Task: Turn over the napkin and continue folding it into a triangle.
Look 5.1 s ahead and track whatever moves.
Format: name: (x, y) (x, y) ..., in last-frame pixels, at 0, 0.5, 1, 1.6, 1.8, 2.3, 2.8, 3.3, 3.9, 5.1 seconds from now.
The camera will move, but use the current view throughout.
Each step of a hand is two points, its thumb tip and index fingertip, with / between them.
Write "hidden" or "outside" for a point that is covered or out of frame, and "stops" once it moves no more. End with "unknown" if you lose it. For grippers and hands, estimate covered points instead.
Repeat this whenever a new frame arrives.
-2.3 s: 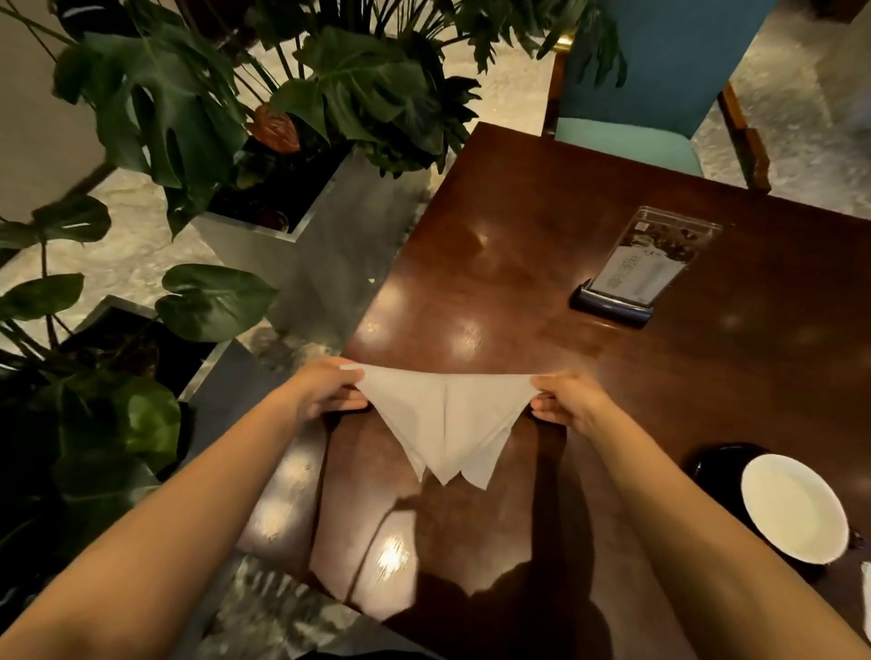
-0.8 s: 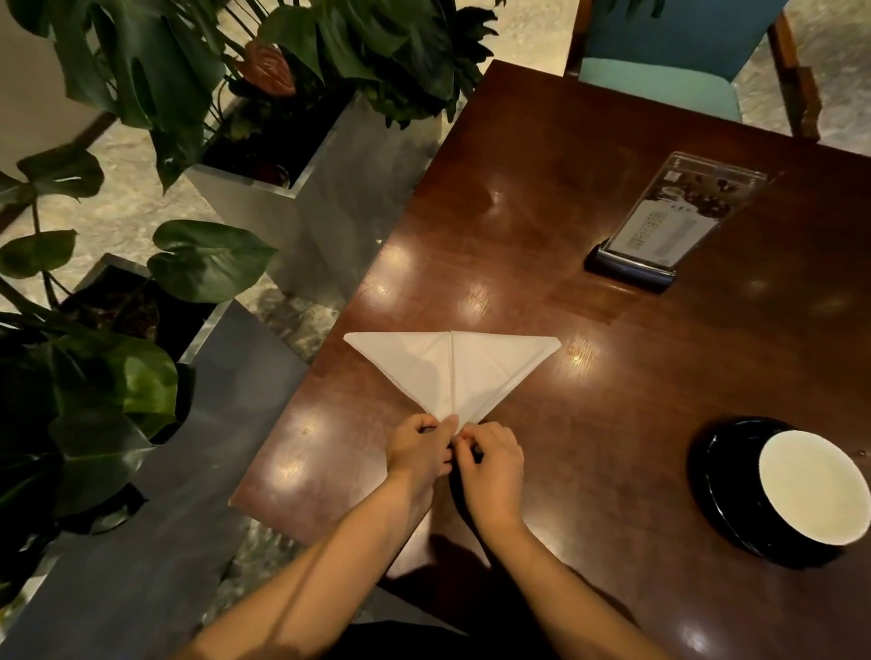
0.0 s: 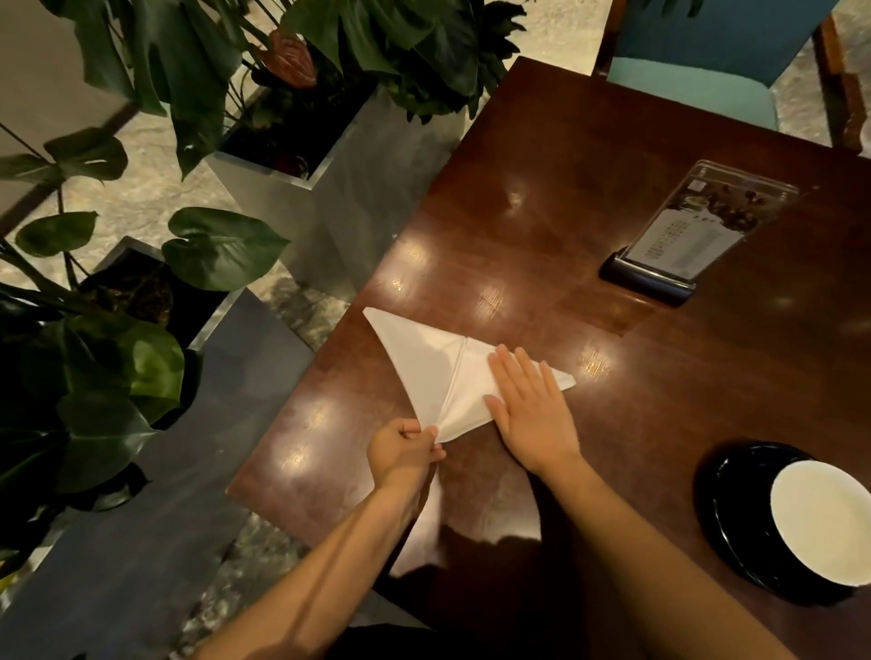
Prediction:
white cloth napkin: (453, 377) (453, 384) (427, 396) (438, 381) (444, 383) (447, 391) (442, 365) (475, 358) (491, 365) (484, 402)
left hand: (430, 429)/(426, 434) (407, 416)/(407, 417) (399, 418)/(401, 419) (400, 420)/(403, 422) (399, 420)/(404, 421) (401, 420)/(402, 419) (373, 384)/(374, 373) (378, 343)/(378, 315) (416, 373)/(417, 349) (411, 410)/(417, 405)
right hand: (488, 390)/(496, 358) (530, 446)/(549, 421) (398, 348)/(399, 308) (468, 371)/(477, 340) (479, 402)/(496, 374) (478, 367)/(475, 361) (478, 348)/(471, 343) (514, 321)/(527, 327) (524, 306)/(527, 313) (549, 437)/(541, 412)

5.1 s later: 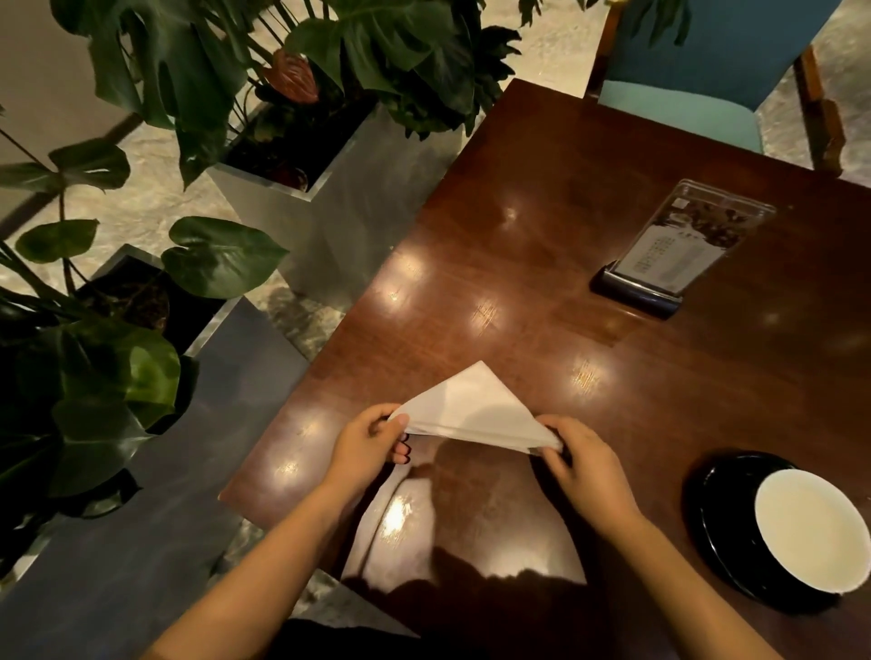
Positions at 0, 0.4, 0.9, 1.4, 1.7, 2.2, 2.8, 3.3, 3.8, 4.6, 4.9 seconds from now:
white cloth napkin: (476, 410) (476, 403) (473, 399) (473, 400) (473, 410) (475, 411) (487, 410) (467, 408) (469, 411) (497, 427) (490, 417)
left hand: (404, 417)/(411, 412) (416, 423)/(413, 409) (415, 414)/(409, 389) (408, 395)/(409, 379) (406, 409)/(407, 404) (405, 419)/(407, 411) (468, 421)/(468, 382) (440, 431)/(433, 389) (381, 365)/(378, 345) (496, 411)/(477, 395) (483, 388)/(468, 391)
right hand: (540, 445)/(532, 420) (544, 426)/(529, 409) (522, 445)/(522, 414) (524, 448)/(520, 428) (532, 451)/(525, 437) (543, 446)/(535, 439) (518, 428)/(523, 378) (492, 412)/(503, 378) (516, 417)/(531, 383) (490, 418)/(480, 401) (505, 414)/(496, 422)

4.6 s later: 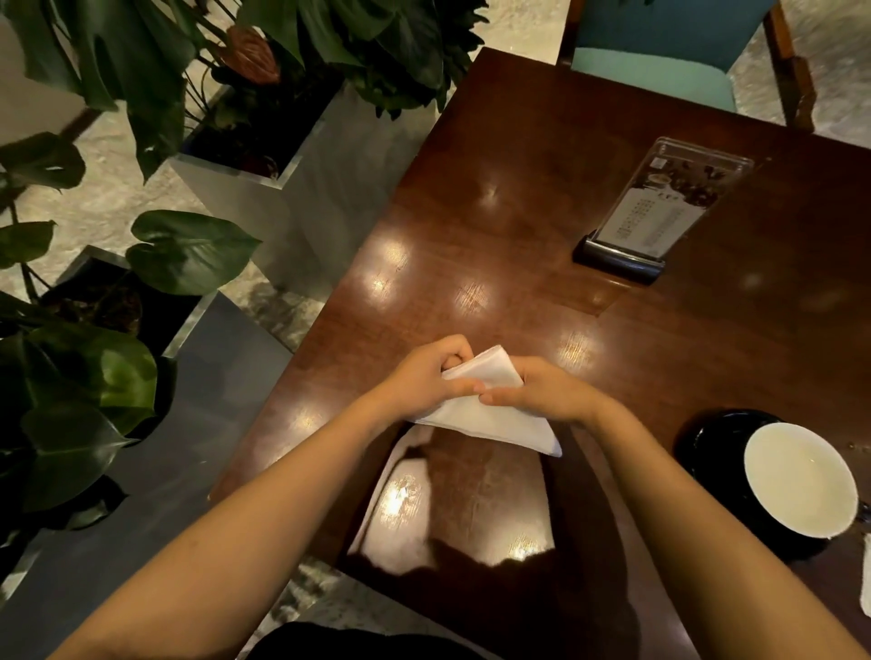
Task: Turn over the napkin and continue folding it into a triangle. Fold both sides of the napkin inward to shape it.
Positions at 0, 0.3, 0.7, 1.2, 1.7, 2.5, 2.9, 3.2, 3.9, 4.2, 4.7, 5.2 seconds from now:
white cloth napkin: (487, 404) (480, 395) (515, 378) (567, 393) (592, 405) (602, 407) (611, 411) (616, 415) (598, 412) (607, 416) (617, 422) (604, 420)
left hand: (486, 388)/(466, 374) (471, 366)/(456, 370) (477, 390)/(468, 408) (519, 417)/(501, 417) (567, 457)/(560, 457) (575, 459)/(575, 462) (575, 468)/(574, 462) (569, 475)/(571, 461) (572, 474)/(559, 470) (573, 475)/(558, 472) (570, 476)/(559, 477) (570, 480)/(561, 479)
right hand: (480, 396)/(469, 380) (494, 390)/(486, 400) (537, 383)/(534, 399) (607, 402)/(607, 396) (617, 359)/(598, 354) (649, 368)/(635, 364) (680, 389)/(672, 381) (626, 326)/(628, 357) (574, 338)/(586, 355) (641, 362)/(619, 358) (645, 353)/(637, 375) (572, 337)/(582, 340)

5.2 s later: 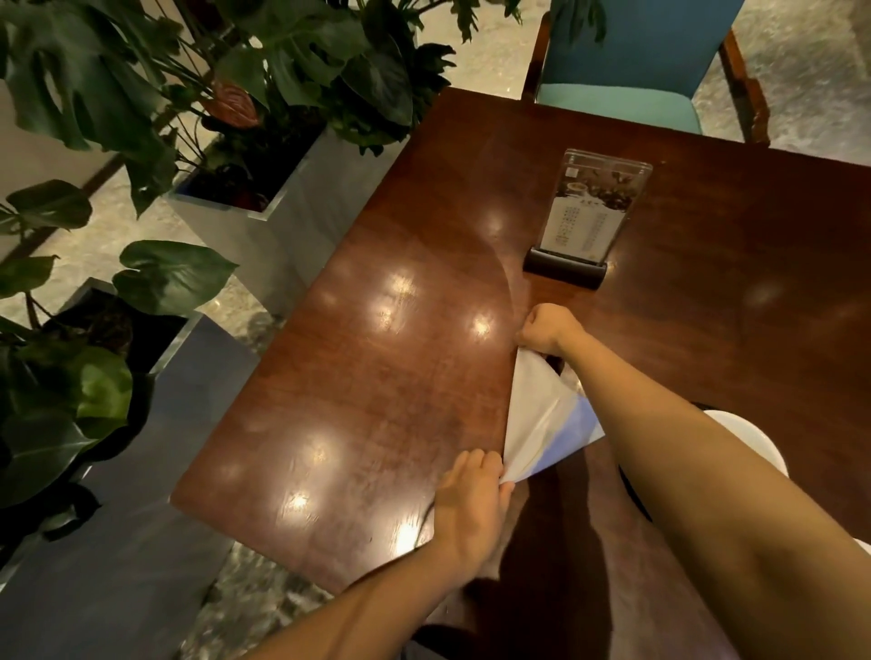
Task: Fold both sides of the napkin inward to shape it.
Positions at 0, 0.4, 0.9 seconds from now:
left hand: (513, 475)/(504, 475) (517, 502)/(507, 491) (506, 489)/(504, 469)
right hand: (518, 339)/(528, 342) (554, 325)/(539, 326) (609, 391)/(598, 394)

